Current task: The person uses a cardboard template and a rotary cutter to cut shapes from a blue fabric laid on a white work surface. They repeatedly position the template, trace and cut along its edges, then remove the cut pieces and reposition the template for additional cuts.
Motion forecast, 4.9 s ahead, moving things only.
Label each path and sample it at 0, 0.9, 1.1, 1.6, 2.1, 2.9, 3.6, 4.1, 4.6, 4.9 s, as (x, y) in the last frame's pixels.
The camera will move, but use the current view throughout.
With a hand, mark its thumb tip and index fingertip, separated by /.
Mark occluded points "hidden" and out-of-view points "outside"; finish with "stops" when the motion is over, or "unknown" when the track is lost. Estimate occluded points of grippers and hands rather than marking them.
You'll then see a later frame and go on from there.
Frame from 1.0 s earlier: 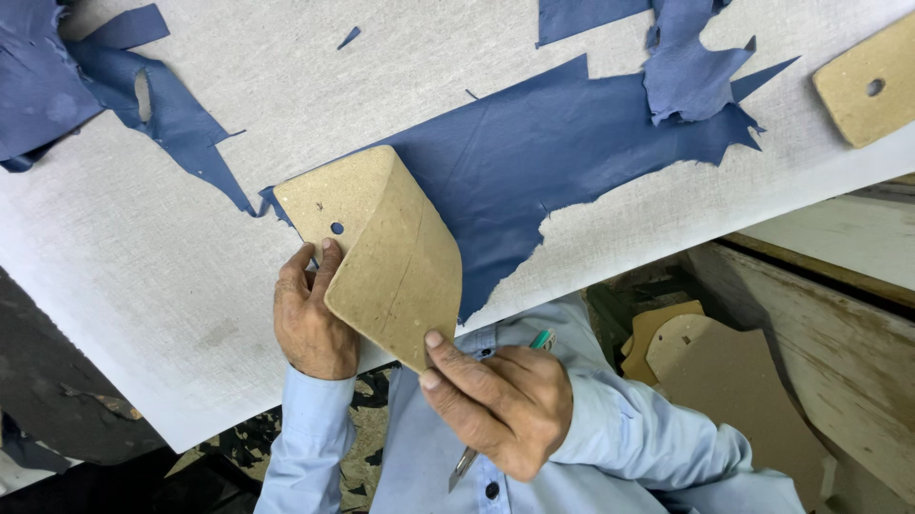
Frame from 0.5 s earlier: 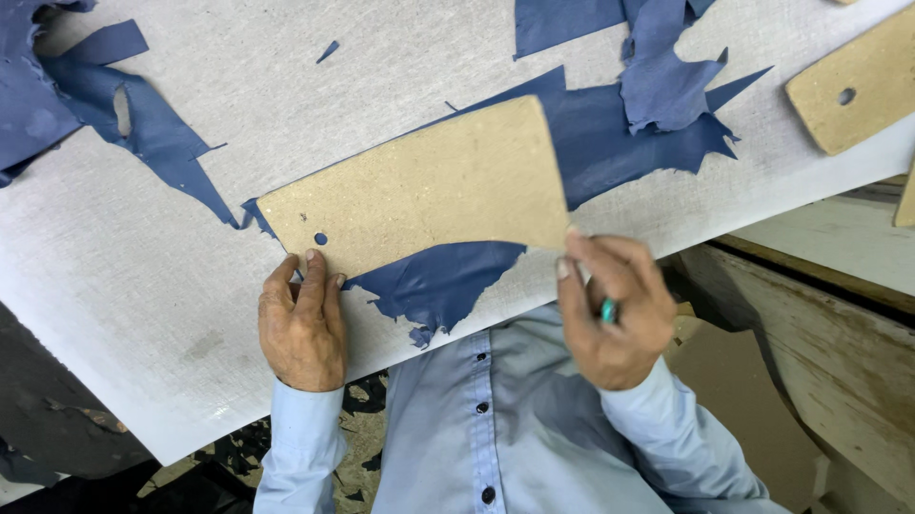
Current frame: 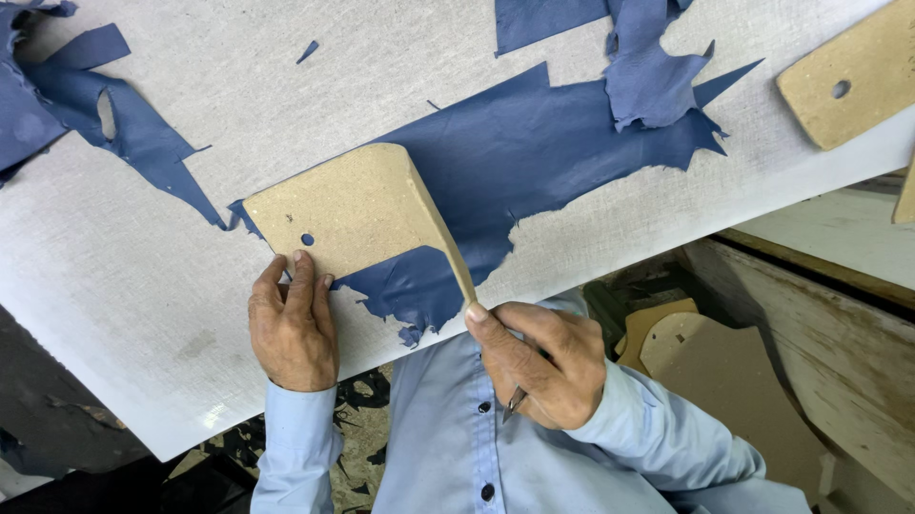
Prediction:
long tan cardboard template with a hole: (383, 211) (414, 182) (414, 179) (382, 196) (351, 210) (367, 206) (370, 202) (417, 175) (413, 177) (401, 190)
metal cutting knife with green handle: (526, 383) (599, 273) (596, 236) (521, 364) (520, 235) (560, 258) (562, 239) (592, 250) (574, 256) (548, 375)
left hand: (323, 278)/(302, 254) (322, 278)/(303, 252) (322, 279)/(303, 255) (449, 245)/(366, 228) (411, 242)/(370, 229) (421, 241)/(364, 235) (426, 245)/(357, 234) (448, 246)/(362, 228) (432, 238)/(360, 229) (424, 240)/(358, 235)
right hand: (491, 325)/(479, 306) (568, 234)/(577, 203) (566, 214)/(574, 175) (483, 313)/(489, 290) (447, 250)/(496, 143) (479, 267)/(532, 163) (480, 251)/(541, 148) (527, 256)/(586, 167) (535, 235)/(556, 188) (502, 309)/(500, 290)

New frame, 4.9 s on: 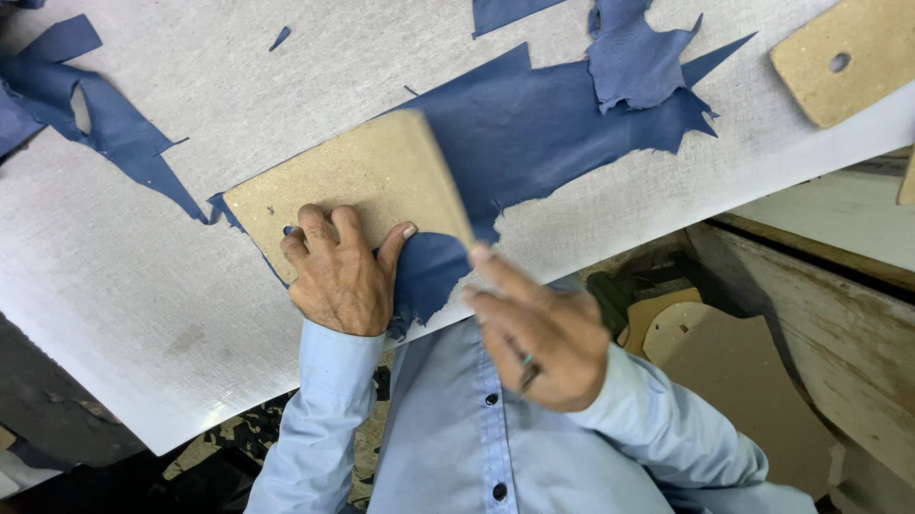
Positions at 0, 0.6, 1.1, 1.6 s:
long tan cardboard template with a hole: (383, 178) (392, 172) (400, 160) (412, 151)
metal cutting knife with green handle: (532, 366) (529, 336) (562, 233) (587, 217)
left hand: (412, 230)/(345, 226) (411, 232)/(342, 226) (406, 228)/(348, 216) (320, 268)/(306, 256)
right hand: (486, 299)/(482, 279) (506, 270)/(500, 248) (535, 214)/(539, 165) (552, 199)/(560, 156)

